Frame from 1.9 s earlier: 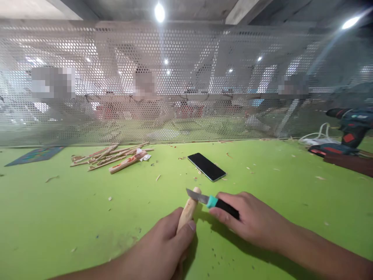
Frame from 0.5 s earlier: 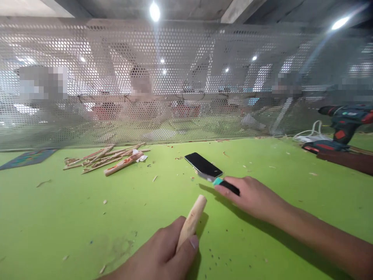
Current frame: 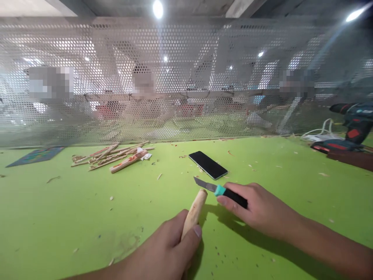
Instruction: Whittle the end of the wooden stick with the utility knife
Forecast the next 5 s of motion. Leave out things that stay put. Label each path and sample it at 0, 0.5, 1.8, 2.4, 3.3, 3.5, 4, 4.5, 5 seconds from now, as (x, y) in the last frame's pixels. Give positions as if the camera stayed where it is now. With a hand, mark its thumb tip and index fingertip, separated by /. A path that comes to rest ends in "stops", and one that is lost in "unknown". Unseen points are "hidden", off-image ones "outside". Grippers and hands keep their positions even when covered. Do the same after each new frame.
pale wooden stick: (191, 222) (190, 222) hidden (192, 227) (191, 231) (191, 230) (186, 232) (185, 228) (185, 221)
black and teal utility knife: (223, 192) (223, 197) (229, 177) (224, 187) (224, 192) (225, 196) (221, 205) (217, 212) (217, 230)
right hand: (215, 198)/(229, 209) (214, 203)/(233, 214) (220, 185)/(233, 199) (217, 192)/(227, 204) (216, 196)/(231, 209) (216, 202)/(232, 213) (212, 211)/(228, 220) (209, 222)/(225, 231) (210, 246)/(227, 244)

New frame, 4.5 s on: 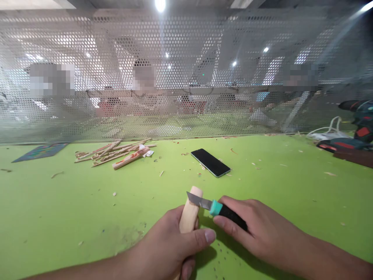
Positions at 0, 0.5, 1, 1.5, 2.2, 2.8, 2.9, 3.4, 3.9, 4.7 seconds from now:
black and teal utility knife: (220, 209) (220, 227) (218, 225) (219, 218) (225, 200) (227, 208) (227, 204) (224, 206) (218, 225) (238, 168)
left hand: (220, 234)/(208, 229) (224, 238)/(205, 235) (224, 232)/(202, 236) (218, 217)/(200, 230) (214, 218)/(199, 232) (216, 218)/(202, 236) (217, 219)/(202, 236) (217, 223)/(204, 234) (224, 230)/(204, 236) (219, 226)/(204, 246)
right hand: (211, 219)/(227, 228) (213, 242)/(229, 241) (211, 238)/(227, 240) (212, 228)/(224, 233) (218, 206)/(234, 215) (219, 199)/(228, 235) (219, 198)/(227, 230) (215, 211)/(225, 227) (210, 243)/(228, 245) (229, 177)/(239, 190)

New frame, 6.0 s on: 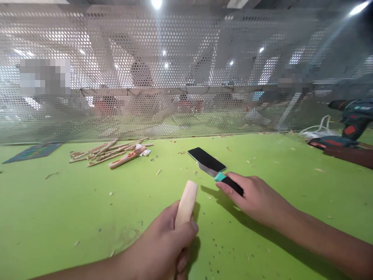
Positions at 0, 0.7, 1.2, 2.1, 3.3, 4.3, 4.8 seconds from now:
black and teal utility knife: (223, 179) (213, 221) (218, 182) (217, 187) (214, 216) (215, 212) (222, 181)
left hand: (204, 224)/(196, 227) (216, 224)/(200, 226) (207, 212)/(197, 229) (215, 222)/(199, 246) (208, 218)/(201, 229) (210, 209)/(201, 225) (209, 216)/(199, 227)
right hand: (218, 182)/(226, 190) (205, 236)/(222, 236) (215, 187)/(225, 200) (214, 192)/(225, 204) (206, 227)/(223, 229) (205, 223)/(224, 229) (216, 188)/(228, 199)

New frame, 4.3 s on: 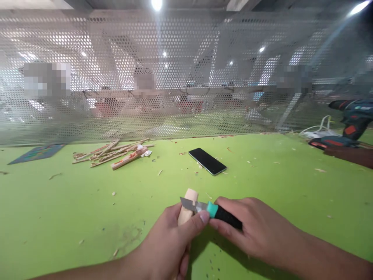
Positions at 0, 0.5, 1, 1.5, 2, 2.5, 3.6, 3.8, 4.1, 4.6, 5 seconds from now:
pale wooden stick: (184, 221) (185, 221) (184, 222) (188, 225) (190, 230) (190, 228) (185, 222) stops
black and teal utility knife: (216, 212) (223, 181) (216, 216) (220, 186) (219, 200) (220, 198) (220, 202) (216, 207) (215, 215) (218, 212) (214, 212)
left hand: (211, 208)/(202, 224) (210, 215)/(200, 226) (210, 214)/(201, 225) (212, 221)/(203, 227) (197, 207)/(200, 224) (201, 207)/(201, 220) (213, 216)/(201, 219) (213, 216)/(202, 221) (211, 211)/(201, 227) (214, 217)/(204, 226) (209, 211)/(201, 227)
right hand: (206, 222)/(225, 229) (216, 188)/(228, 199) (208, 229)/(226, 232) (214, 190)/(225, 200) (211, 206)/(228, 214) (211, 204)/(226, 212) (207, 217)/(222, 217) (202, 225)/(216, 220) (206, 221)/(222, 226) (211, 223)/(228, 226) (206, 222)/(224, 222)

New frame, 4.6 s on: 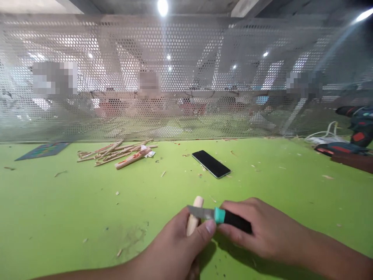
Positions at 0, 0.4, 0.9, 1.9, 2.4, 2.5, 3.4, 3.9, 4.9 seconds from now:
pale wooden stick: (191, 228) (191, 227) (192, 234) (188, 226) (192, 224) (193, 227) (208, 239) (162, 226) (156, 218)
black and teal utility knife: (223, 216) (219, 216) (224, 202) (226, 181) (220, 218) (222, 217) (225, 203) (224, 195) (223, 224)
left hand: (221, 221)/(209, 230) (215, 215)/(206, 231) (224, 226)/(209, 238) (214, 217)/(195, 239) (213, 223)/(204, 236) (219, 237)/(205, 253) (225, 233)/(229, 252) (207, 240)/(206, 251) (183, 233)/(193, 234)
right hand: (216, 227)/(233, 231) (211, 226)/(228, 227) (215, 211)/(230, 219) (222, 184)/(233, 198) (212, 236)/(231, 238) (214, 220)/(229, 229) (215, 210)/(223, 212) (220, 198)/(230, 211) (225, 225)/(218, 228)

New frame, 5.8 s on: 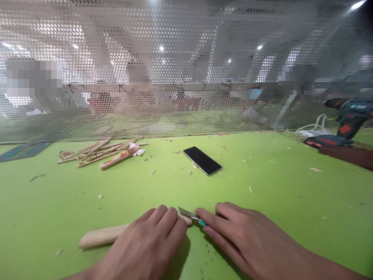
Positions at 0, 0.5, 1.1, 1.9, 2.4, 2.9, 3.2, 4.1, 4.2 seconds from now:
pale wooden stick: (136, 231) (140, 225) (138, 225) (176, 218) (140, 216) (142, 218) (142, 218) (171, 227) (178, 227)
black and teal utility knife: (205, 224) (210, 216) (203, 222) (199, 213) (204, 223) (213, 216) (212, 225) (213, 206) (214, 200)
left hand: (165, 245)/(178, 242) (163, 244)/(179, 242) (160, 244)/(175, 238) (160, 242)/(177, 233) (160, 233)/(173, 231) unknown
right hand: (206, 224)/(201, 225) (211, 219)/(204, 222) (205, 229)/(200, 229) (198, 219)/(193, 215) (206, 224)/(199, 219) (216, 216)/(201, 211) (214, 227)/(199, 221) (212, 209)/(210, 216) (212, 205)/(209, 210)

